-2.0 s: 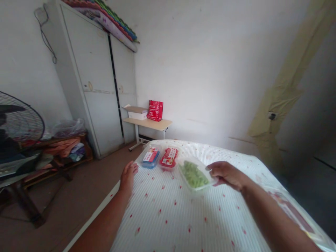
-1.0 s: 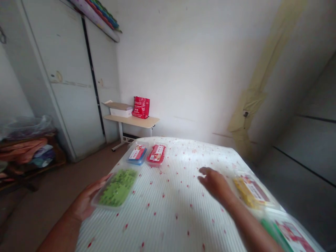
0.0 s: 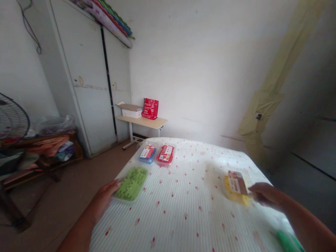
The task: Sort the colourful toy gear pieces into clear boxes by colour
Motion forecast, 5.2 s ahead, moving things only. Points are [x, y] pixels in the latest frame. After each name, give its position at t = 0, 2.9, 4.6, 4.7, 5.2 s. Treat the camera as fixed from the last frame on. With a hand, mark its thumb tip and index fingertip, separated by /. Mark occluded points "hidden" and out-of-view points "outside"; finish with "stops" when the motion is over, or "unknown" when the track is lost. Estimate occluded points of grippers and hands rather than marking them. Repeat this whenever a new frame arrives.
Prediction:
clear box of light green gears: [131, 183] [133, 178] stops
clear plastic box: [289, 242] [141, 251] outside outside [215, 209]
clear lid with pink label: hidden [142, 246] outside [171, 249] [222, 206]
bunch of dark green gears: [288, 241] [131, 250] outside [161, 250] [202, 206]
clear plastic box: [237, 189] [157, 187] stops
clear lid with brown label: [237, 183] [158, 183] stops
bunch of yellow gears: [236, 192] [157, 190] stops
left hand: [123, 186]/[126, 179] [111, 177]/[120, 174] [135, 249]/outside [151, 235]/[133, 244] [202, 201]/[198, 203]
right hand: [248, 187]/[258, 194] outside [196, 234]/[196, 243] [208, 220]/[204, 232] [216, 195]/[209, 196]

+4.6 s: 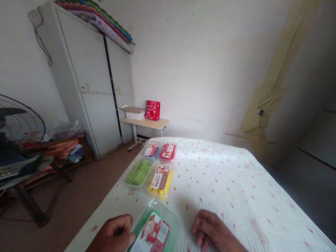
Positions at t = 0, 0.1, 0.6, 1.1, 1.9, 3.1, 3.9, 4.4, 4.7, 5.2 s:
clear plastic box: [153, 233] [168, 228] [203, 196] [197, 201] [193, 195] [195, 196] [198, 205] [200, 199] [201, 196] [213, 181]
clear lid with pink label: [154, 231] [170, 224] [211, 193] [206, 198] [201, 193] [207, 191] [214, 198] [221, 202] [228, 196] [238, 192]
bunch of dark green gears: [152, 235] [163, 228] [203, 195] [200, 201] [197, 197] [200, 198] [201, 205] [205, 202] [207, 200] [216, 190]
left hand: [142, 230]/[125, 237] [156, 219]/[140, 227] [201, 191]/[198, 194] [197, 193]/[192, 181] [194, 187]/[177, 175] [198, 187]/[181, 173] [198, 189]/[189, 176] unknown
right hand: [196, 219]/[196, 228] [207, 207]/[203, 219] [214, 187]/[208, 188] [206, 189]/[202, 190] [212, 211]/[214, 213] [219, 199]/[215, 192] [213, 184]/[205, 170] [222, 191]/[215, 179] [228, 186]/[223, 175] [241, 184]/[235, 171]

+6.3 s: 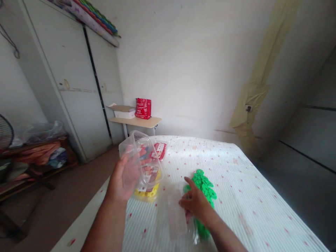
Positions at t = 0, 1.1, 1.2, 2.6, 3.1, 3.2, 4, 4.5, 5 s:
clear plastic box: [140, 160] [168, 175] [171, 179] [234, 160] [233, 162] [229, 159] stops
clear lid with pink label: [176, 217] [160, 225] stops
left hand: [128, 154]/[135, 144] [157, 166]/[163, 161] [158, 167]/[164, 161] [166, 178]/[165, 171] [128, 176]/[128, 173] [130, 176]/[131, 174] [133, 180]/[136, 177] [137, 182]/[141, 179] [138, 182]/[142, 180]
right hand: [183, 202]/[184, 180] [187, 209]/[183, 200] [191, 206]/[188, 195] [243, 169]/[244, 166] [242, 169]/[242, 168] [238, 168]/[239, 166] [242, 168]/[244, 161] [162, 175]/[167, 170] [158, 181]/[161, 181]

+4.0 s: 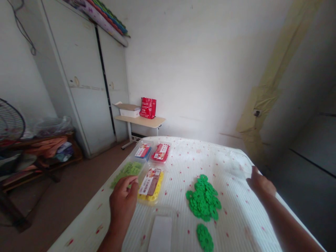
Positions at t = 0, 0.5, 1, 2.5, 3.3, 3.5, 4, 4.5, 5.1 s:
clear plastic box: [151, 185] [151, 185] [150, 187] [184, 194] [188, 198] [190, 199] [192, 197] [197, 196] [203, 197]
clear lid with brown label: [151, 181] [151, 181] [151, 182] [188, 190] [191, 193] [194, 193] [197, 192] [202, 189] [204, 178]
bunch of yellow gears: [152, 188] [152, 188] [149, 191] [183, 196] [189, 199] [191, 200] [192, 198] [196, 195] [201, 196]
left hand: [135, 181]/[138, 178] [139, 183]/[143, 180] [140, 184]/[144, 181] [176, 189]/[178, 179] [185, 196]/[177, 178] [187, 196]/[178, 178] [190, 196]/[175, 178] [195, 200]/[178, 178] [203, 200]/[185, 177]
right hand: [250, 177]/[251, 170] [164, 178]/[170, 173] [160, 184]/[163, 184] [195, 204]/[199, 200] [196, 216]/[199, 221] [201, 212]/[204, 221] [208, 213]/[208, 217] [210, 206]/[202, 188] [202, 181]/[200, 170]

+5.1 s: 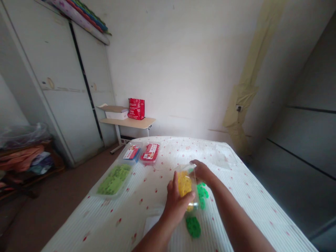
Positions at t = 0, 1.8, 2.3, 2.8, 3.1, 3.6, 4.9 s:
clear plastic box: [186, 188] hidden [179, 180] [166, 181] [157, 190] [158, 186] [125, 176]
clear lid with brown label: [190, 172] [216, 173] [211, 185] [210, 178] [197, 177] [196, 179] [142, 242]
bunch of yellow gears: [185, 187] [186, 200] stops
right hand: [191, 175]/[188, 165] [222, 166]/[220, 152] [217, 173]/[217, 161] [218, 171]/[216, 171] [202, 169]/[197, 169] [204, 170]/[203, 173] [157, 229]/[161, 203]

